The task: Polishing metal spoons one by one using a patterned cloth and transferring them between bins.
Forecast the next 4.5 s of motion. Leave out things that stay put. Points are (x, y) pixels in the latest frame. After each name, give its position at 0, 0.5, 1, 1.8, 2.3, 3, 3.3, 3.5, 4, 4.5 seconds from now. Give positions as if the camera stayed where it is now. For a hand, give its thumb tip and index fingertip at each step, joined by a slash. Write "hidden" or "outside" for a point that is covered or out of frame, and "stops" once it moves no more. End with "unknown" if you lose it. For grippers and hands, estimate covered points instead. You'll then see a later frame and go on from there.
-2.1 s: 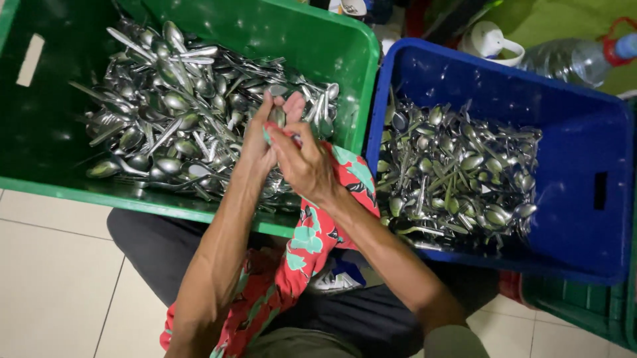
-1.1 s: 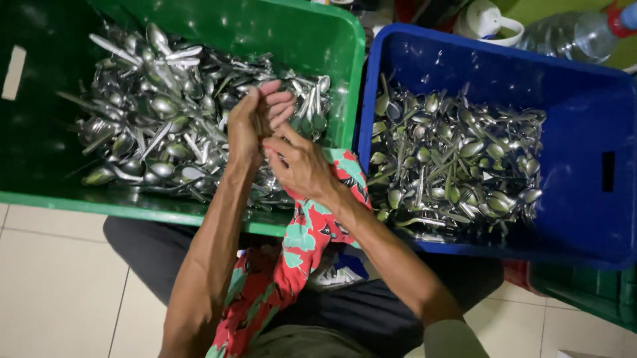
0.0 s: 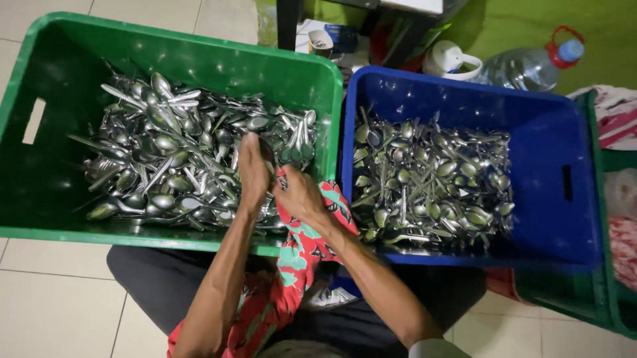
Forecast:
red patterned cloth: (294, 261) (284, 264) (277, 268) (269, 268) (270, 265) (266, 272) (270, 268) (274, 267) (269, 272) (277, 255)
metal spoon: (269, 159) (236, 170) (241, 181) (249, 202) (253, 183) hidden hidden hidden hidden hidden
left hand: (253, 135)/(266, 141) (225, 151)/(238, 153) (257, 169)/(278, 178) (227, 159)/(240, 155) (238, 167)/(262, 165) (313, 128)/(307, 122) (272, 153)/(271, 160) (277, 150)/(273, 157) (249, 144)/(251, 138) (235, 174)/(230, 175)
right hand: (276, 186)/(283, 179) (278, 188)/(274, 176) (271, 183)/(264, 174) (266, 211)/(262, 206) (254, 189)/(250, 182) (262, 234)/(262, 228) (264, 227)/(263, 221) (262, 226)/(262, 219) (264, 225)/(263, 217) (283, 165)/(284, 156)

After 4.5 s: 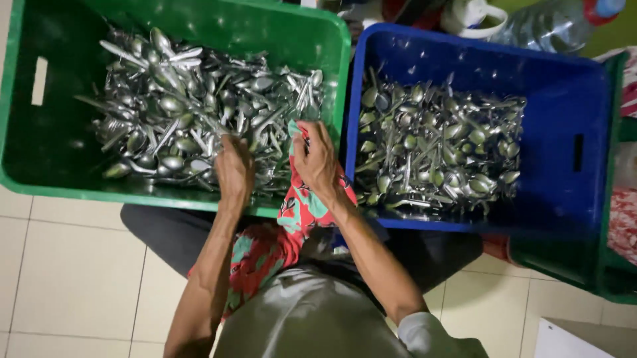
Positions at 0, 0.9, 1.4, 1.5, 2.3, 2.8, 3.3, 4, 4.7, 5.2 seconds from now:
red patterned cloth: (289, 227) (290, 227) (287, 232) (288, 230) (294, 246) (290, 236) (287, 232) (285, 231) (288, 226) (288, 236)
metal spoon: (254, 134) (262, 139) (250, 136) (251, 132) (303, 96) (240, 111) (269, 146) (251, 144) (268, 158) (285, 141)
left hand: (243, 141)/(238, 143) (244, 147)/(248, 153) (235, 132)/(235, 137) (237, 125)/(234, 132) (293, 192)/(297, 183) (252, 124)/(268, 121) (268, 155)/(275, 165) (238, 146)/(253, 149) (270, 169)/(267, 178) (291, 172)/(280, 158)
right hand: (294, 134)/(295, 124) (287, 125)/(286, 120) (270, 149)/(266, 132) (270, 153)/(269, 134) (298, 117)/(306, 113) (281, 143)/(277, 135) (275, 130)/(272, 124) (290, 127)/(287, 115) (270, 139)/(264, 138) (293, 118)/(291, 119)

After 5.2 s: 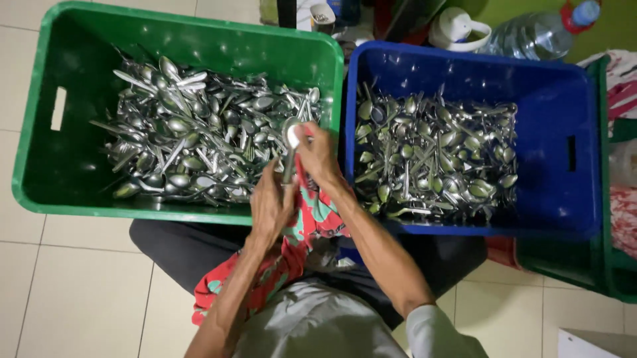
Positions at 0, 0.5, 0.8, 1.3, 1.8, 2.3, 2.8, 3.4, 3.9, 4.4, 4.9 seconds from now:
metal spoon: (291, 151) (295, 158) (266, 147) (260, 151) (276, 154) (265, 143) (272, 171) (289, 149) (285, 156) (280, 161) (277, 167)
left hand: (296, 180)/(286, 167) (277, 166)/(280, 163) (254, 132)/(269, 117) (244, 128)/(256, 119) (235, 118)/(253, 112) (244, 118)/(278, 119) (240, 115)/(270, 117) (274, 130)/(293, 122) (301, 160)/(301, 137) (297, 143)/(314, 128) (256, 132)/(285, 123)
right hand: (298, 129)/(296, 131) (294, 138)/(299, 149) (272, 167)/(266, 148) (269, 164)/(261, 150) (283, 167)/(292, 164) (271, 154)/(265, 149) (310, 173)/(303, 170) (295, 172)/(289, 157) (310, 145)/(306, 132) (299, 147)/(297, 139) (296, 200)/(290, 207)

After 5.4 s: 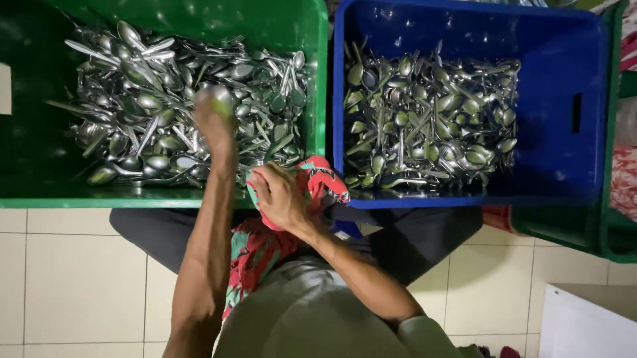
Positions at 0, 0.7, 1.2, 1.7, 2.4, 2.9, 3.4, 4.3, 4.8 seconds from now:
red patterned cloth: (271, 239) (273, 236) (273, 238) (279, 228) (273, 236) (276, 235) (280, 238) (276, 240) (275, 237)
metal spoon: hidden hidden hidden (257, 125) (253, 150) (242, 153) (274, 105) (242, 119) (270, 137)
left hand: (211, 82)/(223, 86) (254, 103)/(253, 103) (253, 93)/(250, 81) (242, 140)/(245, 141) (242, 171)/(244, 163) (220, 163)/(229, 149) (279, 171)/(275, 170) (244, 135)/(262, 132) (267, 161)/(280, 167)
right hand: (256, 177)/(253, 178) (265, 187)/(261, 179) (266, 185)/(263, 178) (279, 147)/(276, 138) (270, 132)/(266, 129) (276, 146)/(274, 146) (277, 138)/(281, 133) (291, 156)/(280, 145) (270, 135)/(271, 127)

